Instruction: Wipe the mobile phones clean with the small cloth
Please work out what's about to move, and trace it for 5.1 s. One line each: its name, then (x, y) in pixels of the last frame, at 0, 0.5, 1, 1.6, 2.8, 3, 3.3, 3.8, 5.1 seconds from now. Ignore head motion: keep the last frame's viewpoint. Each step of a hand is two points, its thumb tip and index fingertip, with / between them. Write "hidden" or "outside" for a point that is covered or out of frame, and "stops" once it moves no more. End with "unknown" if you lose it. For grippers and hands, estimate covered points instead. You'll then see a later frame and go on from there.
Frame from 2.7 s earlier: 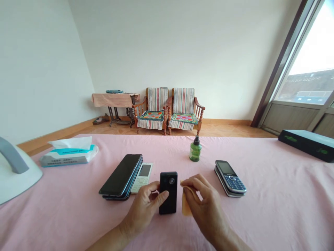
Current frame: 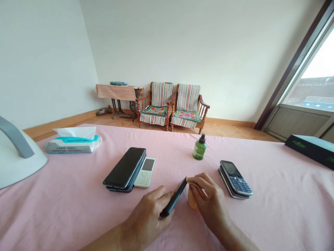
small orange cloth: (192, 197) (183, 190) (187, 198) (191, 194) (190, 192) (189, 195) (180, 189) (178, 188) (190, 194)
left hand: (169, 211)/(183, 201) (170, 209)/(183, 199) (170, 208)/(180, 205) (170, 207)/(180, 204) (170, 207)/(181, 203) (170, 208)/(182, 202) (170, 208)/(176, 211) (167, 209)/(162, 218) (169, 209)/(161, 217)
right hand: (192, 185)/(185, 184) (187, 191)/(180, 189) (188, 187)/(182, 186) (192, 184)/(185, 180) (193, 180)/(185, 177) (191, 183)/(182, 179) (184, 194)/(173, 189) (183, 197)/(172, 193) (193, 180)/(185, 175)

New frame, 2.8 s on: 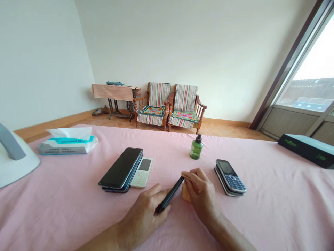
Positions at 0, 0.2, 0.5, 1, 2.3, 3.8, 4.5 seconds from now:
small orange cloth: (186, 191) (184, 193) (176, 188) (174, 187) (186, 193) (174, 198) (176, 206)
left hand: (166, 207)/(177, 202) (166, 207)/(178, 201) (166, 207)/(172, 210) (163, 208)/(158, 217) stops
right hand: (188, 179)/(181, 176) (187, 182)/(178, 179) (180, 193)/(169, 189) (179, 196)/(168, 192) (189, 179)/(181, 175) (177, 198)/(168, 196) (178, 196)/(169, 195)

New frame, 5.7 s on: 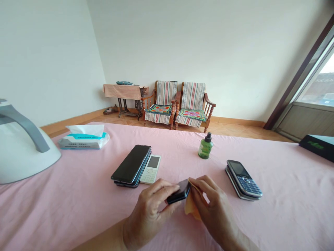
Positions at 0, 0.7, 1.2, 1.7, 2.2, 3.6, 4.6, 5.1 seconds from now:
small black mobile phone: (178, 192) (175, 191) (176, 191) (177, 190) (177, 185) (178, 186) (183, 195) (182, 197)
small orange cloth: (190, 204) (184, 208) (185, 201) (186, 202) (188, 204) (187, 200) (190, 200) (191, 203)
left hand: (177, 199)/(182, 188) (174, 196)/(180, 186) (176, 198)/(181, 188) (176, 197)/(181, 188) (177, 191)/(181, 183) (175, 194)/(180, 187) (171, 216)/(192, 208) (182, 225)/(188, 211)
right hand: (194, 188)/(186, 184) (193, 206)/(184, 191) (190, 210)/(180, 194) (192, 209)/(182, 193) (196, 202)/(186, 186) (189, 206)/(180, 193) (193, 195)/(184, 199) (194, 192)/(187, 201)

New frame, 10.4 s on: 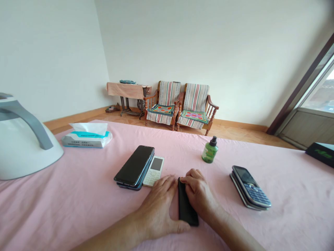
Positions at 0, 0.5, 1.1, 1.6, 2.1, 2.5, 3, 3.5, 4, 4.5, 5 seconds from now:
small black mobile phone: (187, 202) (187, 202) (187, 202) (187, 202) (187, 202) (187, 202) (187, 202) (190, 217) stops
small orange cloth: hidden hidden (193, 194) (189, 184) (196, 196) (196, 193) (195, 193) (204, 207) (203, 208) (191, 193) (189, 194)
left hand: (190, 235)/(182, 180) (188, 231)/(184, 180) (191, 230)/(184, 182) (190, 230)/(184, 182) (190, 229)/(184, 182) (190, 228)/(184, 182) (188, 230)/(183, 182) outside/(185, 187) outside/(187, 188) outside/(189, 190) outside/(189, 191)
right hand: (187, 183)/(178, 186) (188, 184)/(178, 186) (195, 183)/(187, 183) (194, 185)/(187, 187) (196, 183)/(188, 185) (196, 181)/(188, 184) (196, 184)/(187, 185) (203, 193)/(194, 195) (202, 192)/(195, 193) (200, 195)/(189, 196) (198, 198)/(188, 200)

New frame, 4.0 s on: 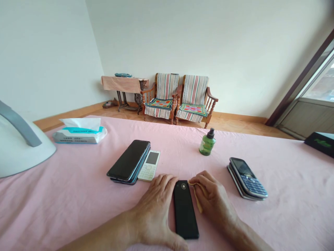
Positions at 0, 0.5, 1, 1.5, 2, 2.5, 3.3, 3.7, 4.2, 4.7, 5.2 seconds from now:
small orange cloth: (198, 201) (186, 186) (185, 188) (186, 188) (186, 187) (185, 186) (187, 185) (185, 189) (184, 185) (186, 188) (185, 185)
right hand: (198, 185)/(190, 186) (195, 188)/(184, 189) (194, 191)/(184, 193) (194, 191)/(185, 194) (194, 189)/(183, 191) (194, 187)/(184, 191) (195, 186)/(186, 188) (194, 192)/(184, 196) (193, 190)/(183, 193) stops

